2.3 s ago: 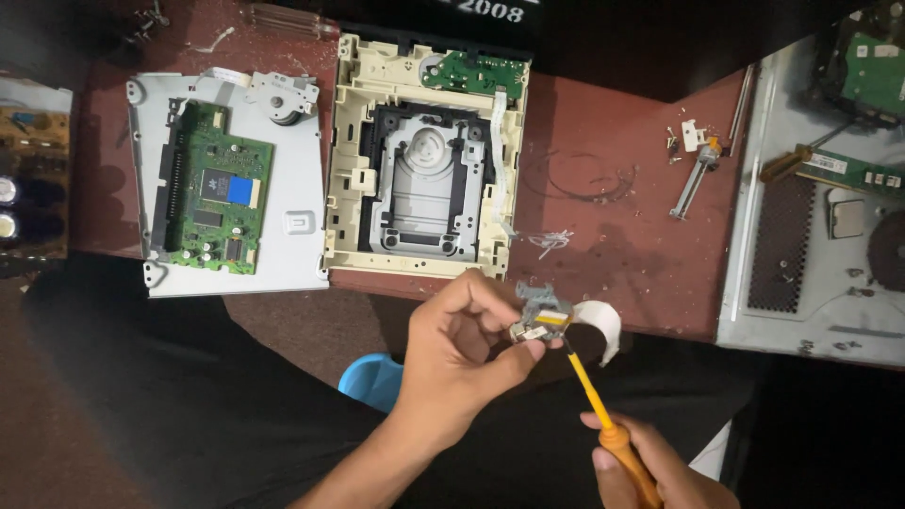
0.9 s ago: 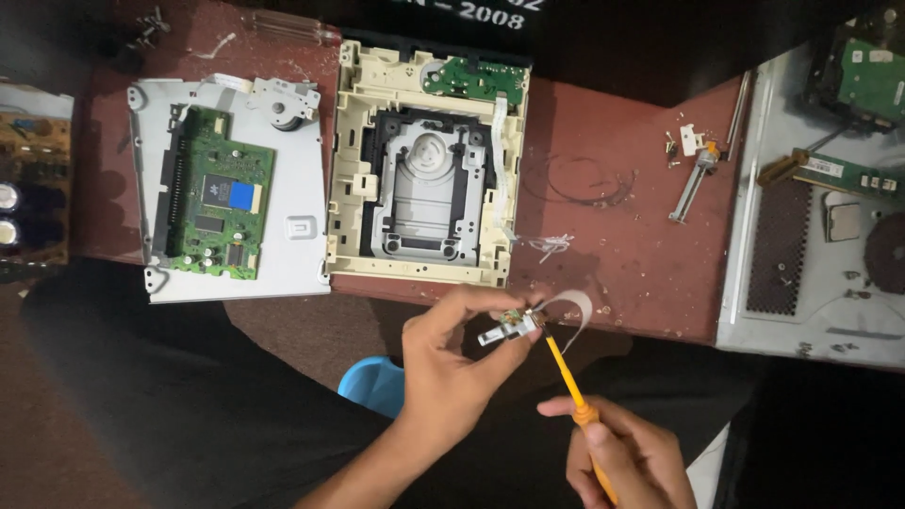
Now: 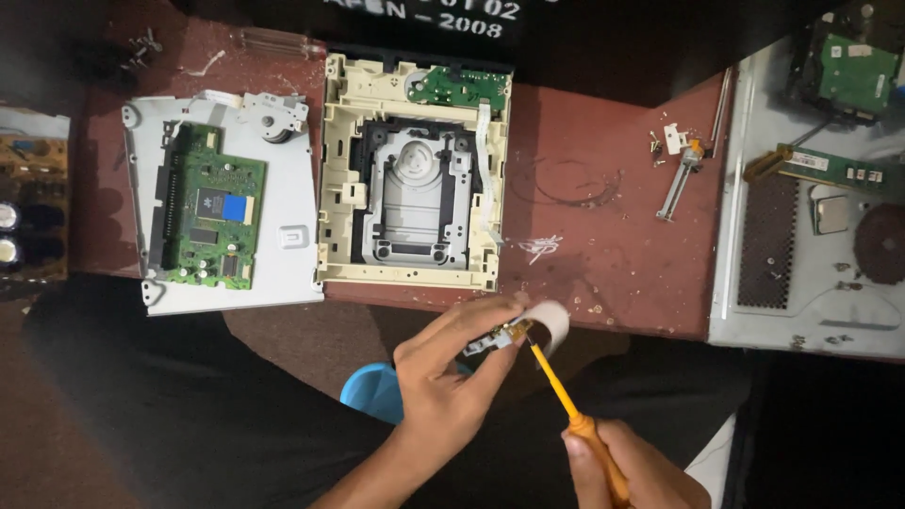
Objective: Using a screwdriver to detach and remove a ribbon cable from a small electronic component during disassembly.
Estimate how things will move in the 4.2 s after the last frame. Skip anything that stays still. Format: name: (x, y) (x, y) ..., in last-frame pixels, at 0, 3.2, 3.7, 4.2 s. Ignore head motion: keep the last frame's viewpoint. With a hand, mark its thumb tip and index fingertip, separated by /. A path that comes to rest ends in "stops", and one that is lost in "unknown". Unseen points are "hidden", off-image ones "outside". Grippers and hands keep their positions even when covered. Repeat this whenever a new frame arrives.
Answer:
yellow screwdriver: (580, 424) hidden hidden (561, 411)
optical pickup with white ribbon cable: (499, 338) (396, 383) (392, 385) (378, 359)
left hand: (521, 333)/(521, 312) (420, 380)/(407, 344) (409, 381)/(399, 353) (390, 363)/(384, 333)

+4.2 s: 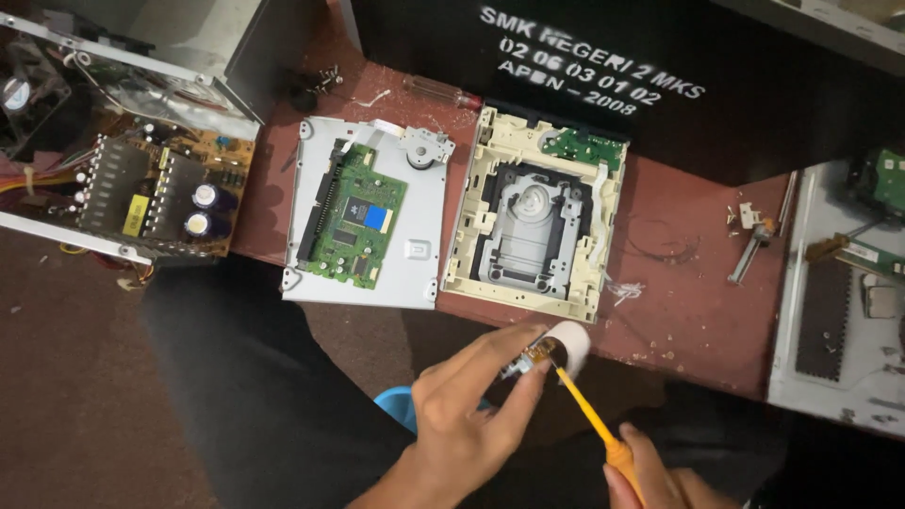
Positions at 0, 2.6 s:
yellow screwdriver: (615, 450) (653, 471)
left hand: (541, 362)/(538, 337) (549, 355)/(558, 334)
right hand: (617, 471)/(627, 431) (647, 483)/(633, 469)

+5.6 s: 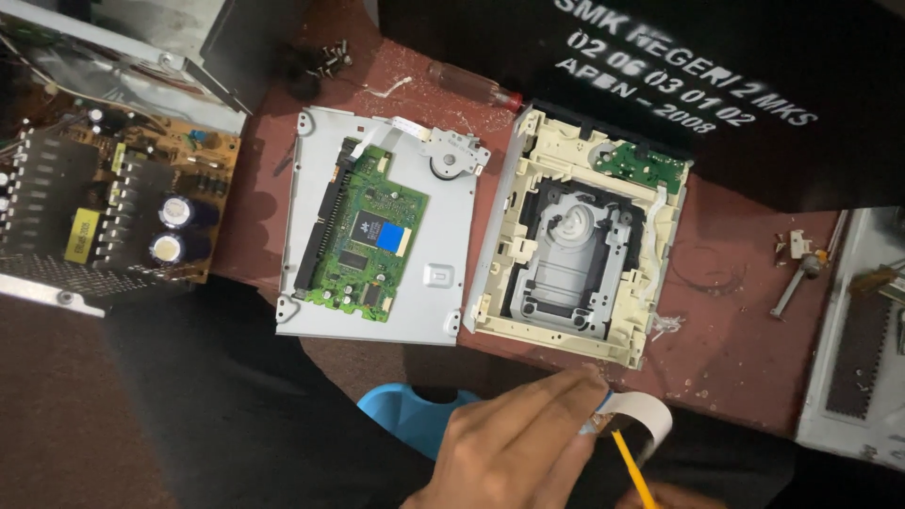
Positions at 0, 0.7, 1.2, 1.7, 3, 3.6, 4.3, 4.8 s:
yellow screwdriver: hidden hidden (619, 493) outside outside outside outside outside
optical pickup with white ribbon cable: (600, 417) (591, 419) (582, 415) (583, 428) (582, 449) (561, 449) (604, 504) outside
left hand: (584, 415)/(599, 387) (577, 419)/(590, 385) (580, 423)/(585, 390) (595, 438)/(595, 403) (578, 449)/(589, 411) (586, 455)/(578, 419) outside/(628, 492) outside

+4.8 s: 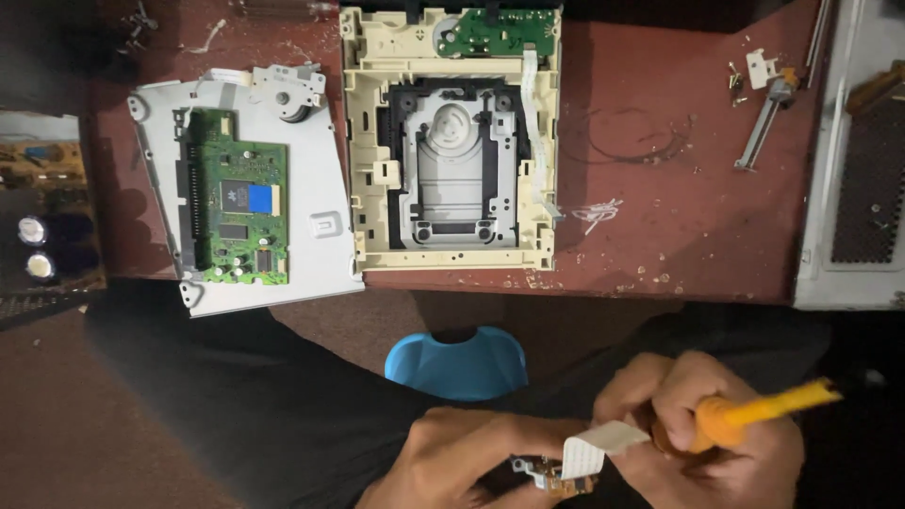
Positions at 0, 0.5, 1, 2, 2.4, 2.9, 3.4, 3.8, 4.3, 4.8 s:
yellow screwdriver: (742, 414) (723, 408) (669, 398) (688, 363) (689, 361) (733, 437) (764, 373) (702, 347) (689, 334) (695, 336)
optical pickup with white ribbon cable: (556, 475) (558, 490) (532, 462) (544, 415) (542, 406) (558, 407) (581, 398) (554, 408) (564, 419) (565, 413)
left hand: (560, 483)/(577, 441) (561, 500)/(575, 475) (531, 482)/(539, 443) (519, 389)/(543, 372) (523, 364)/(547, 381) (543, 361)/(561, 385) (503, 422)/(529, 400) (520, 403)/(545, 399) (523, 428)/(545, 404) (535, 419)/(538, 380)
right hand: (608, 424)/(683, 446) (597, 439)/(663, 445) (568, 444)/(632, 443) (584, 424)/(647, 408) (589, 415)/(642, 407) (583, 432)/(658, 440) (623, 368)/(685, 384) (590, 364)/(642, 376) (599, 377)/(643, 372) (606, 382)/(648, 373)

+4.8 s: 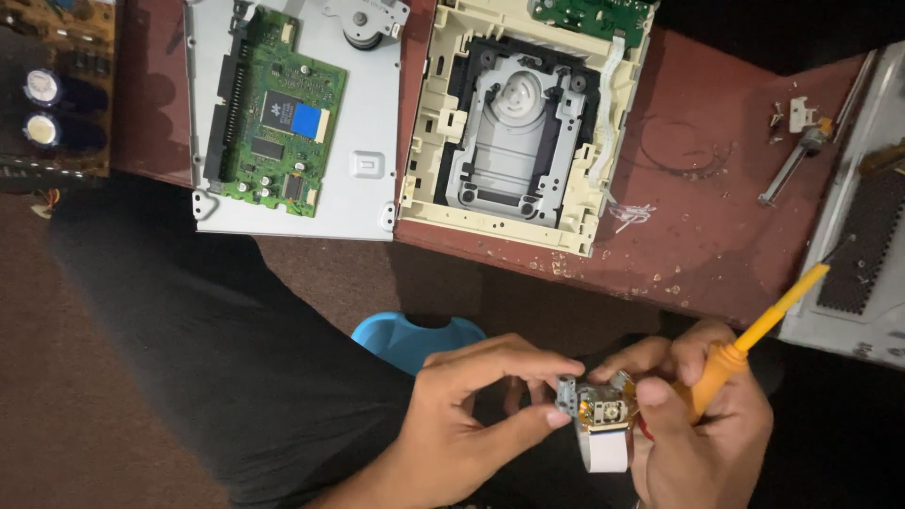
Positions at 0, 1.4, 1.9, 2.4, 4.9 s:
yellow screwdriver: (738, 348) (859, 349) (713, 419) (632, 458) hidden
optical pickup with white ribbon cable: (597, 403) (617, 249) (614, 253) outside outside
left hand: (570, 403)/(579, 366) (623, 283)/(604, 199) (641, 289)/(570, 237) outside outside
right hand: (643, 378)/(677, 378) (702, 329)/(736, 279) unknown

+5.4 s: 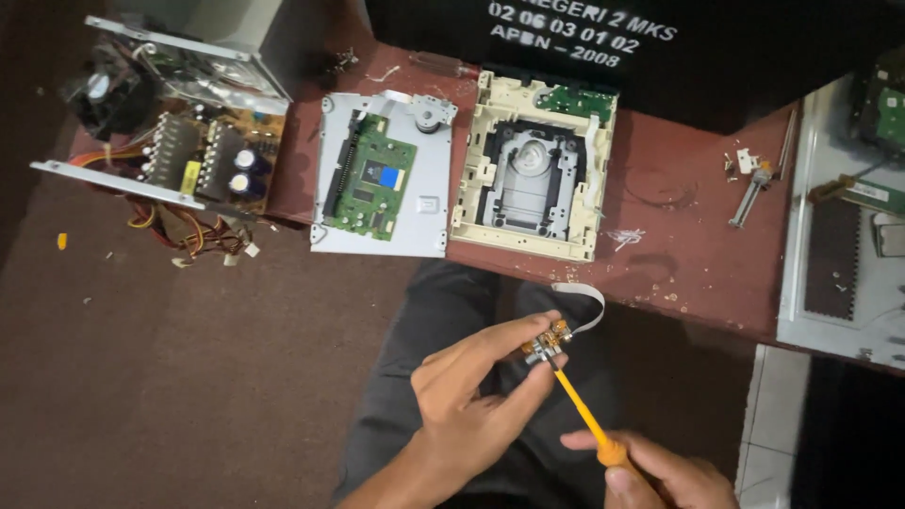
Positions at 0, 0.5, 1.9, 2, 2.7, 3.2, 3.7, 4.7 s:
yellow screwdriver: (607, 444) (633, 447) (665, 437) (657, 425) (680, 406) (737, 307) (725, 254) (729, 254)
optical pickup with white ribbon cable: (547, 341) (575, 331) (571, 336) (567, 335) (607, 314) (700, 213) (686, 168) (698, 162)
left hand: (556, 352)/(544, 325) (570, 340)/(573, 317) (576, 350)/(573, 323) (572, 347)/(569, 319) (610, 325)/(614, 300) (696, 227)/(711, 193) (688, 175)/(693, 152) (694, 163)/(701, 147)
right hand: (605, 463)/(569, 441) (646, 458)/(619, 438) (673, 463)/(672, 413) (677, 438)/(669, 418) (676, 416)/(705, 389) (741, 327)/(752, 302) (740, 268)/(750, 253) (720, 266)/(744, 243)

